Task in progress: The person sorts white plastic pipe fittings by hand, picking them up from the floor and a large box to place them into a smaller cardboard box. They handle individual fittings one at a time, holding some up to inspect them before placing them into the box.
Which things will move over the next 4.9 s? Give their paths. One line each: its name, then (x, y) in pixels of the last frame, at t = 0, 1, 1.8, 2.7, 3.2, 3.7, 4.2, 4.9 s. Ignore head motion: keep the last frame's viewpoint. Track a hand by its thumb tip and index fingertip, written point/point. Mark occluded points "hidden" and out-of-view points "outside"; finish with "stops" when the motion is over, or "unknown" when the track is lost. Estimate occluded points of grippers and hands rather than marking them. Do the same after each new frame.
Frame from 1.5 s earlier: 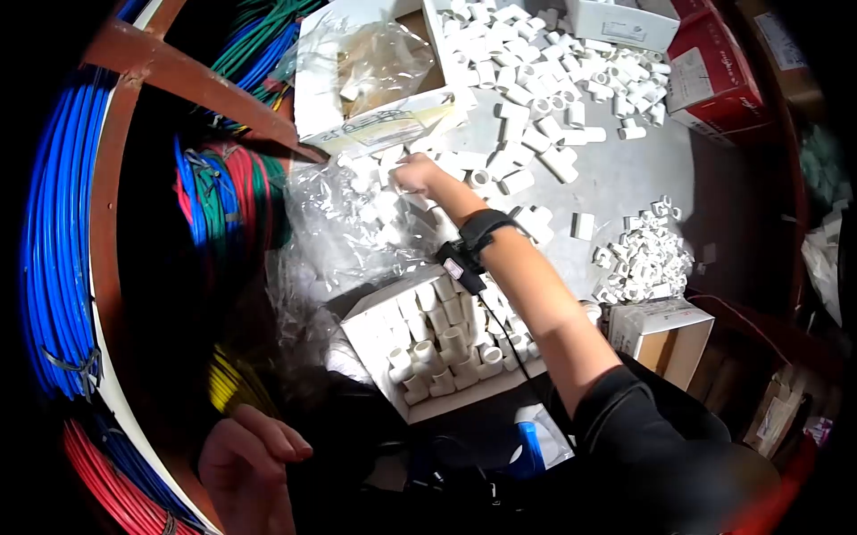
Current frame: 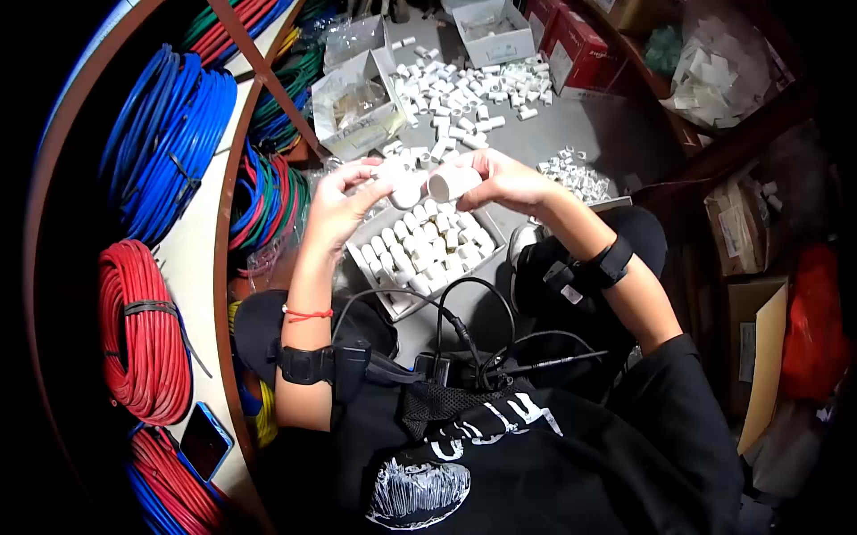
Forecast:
white plastic pipe fitting: (453, 183) (434, 229) (428, 235) hidden hidden hidden hidden hidden
white plastic pipe fitting: (403, 185) (354, 165) (361, 167) (372, 175) (390, 208) (439, 209) (439, 220) hidden
left hand: (387, 184)/(386, 173) (351, 167)/(337, 158) (356, 172)/(344, 163) (366, 171)/(366, 174) (375, 191)/(393, 175) (352, 171)/(359, 166) (358, 176)/(370, 170) (361, 182)/(370, 174)
right hand: (460, 204)/(435, 187) (442, 232)/(432, 222) (437, 245)/(430, 240) (384, 121)/(375, 123) (404, 200)/(374, 183) (446, 212)/(450, 203) (439, 225)/(444, 214) (426, 226)/(444, 229)

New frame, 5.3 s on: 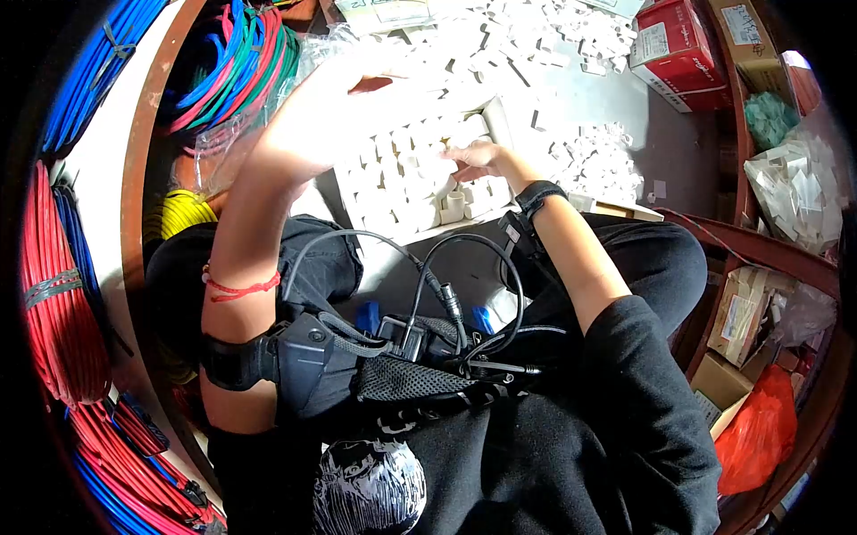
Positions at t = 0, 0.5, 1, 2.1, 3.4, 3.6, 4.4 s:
left hand: (403, 93)/(418, 80) (405, 97)/(420, 84) (396, 102)/(413, 91) (402, 109)/(417, 94) (427, 105)/(435, 95) (425, 109)/(437, 101) (403, 86)/(393, 105)
right hand: (439, 154)/(454, 164) (455, 140)/(460, 144) (461, 160)/(465, 151) (440, 177)/(440, 160) (442, 156)/(437, 155) (475, 149)/(475, 148) (496, 146)/(500, 146)

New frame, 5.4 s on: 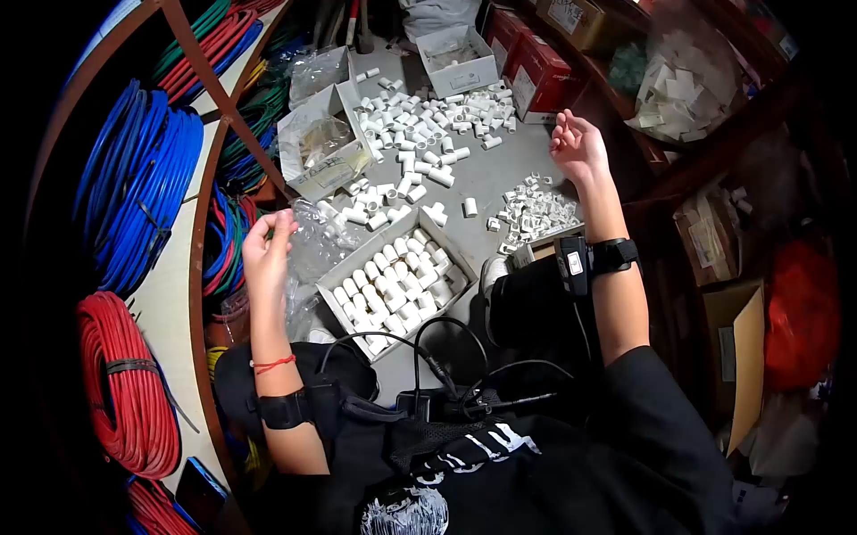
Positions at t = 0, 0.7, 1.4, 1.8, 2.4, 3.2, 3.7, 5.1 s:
right hand: (568, 115)/(564, 112) (597, 118)/(596, 119) stops

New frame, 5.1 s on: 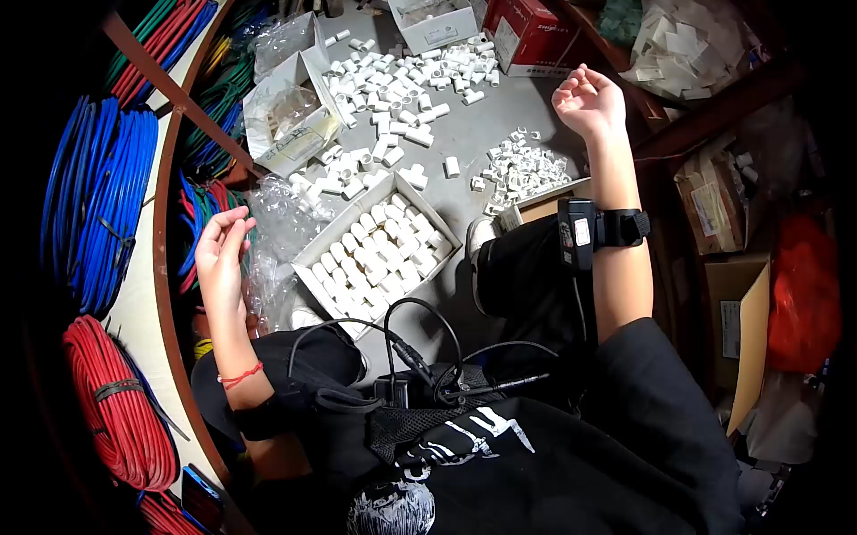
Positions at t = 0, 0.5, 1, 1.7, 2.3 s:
left hand: (242, 219)/(243, 211) (237, 223)/(240, 215) (249, 217)/(253, 211) (286, 230)/(289, 225) (329, 295)/(325, 307)
right hand: (584, 71)/(582, 67) (430, 239)/(450, 228) (439, 239)/(451, 235) (437, 234)/(451, 234) (436, 230)/(450, 233)

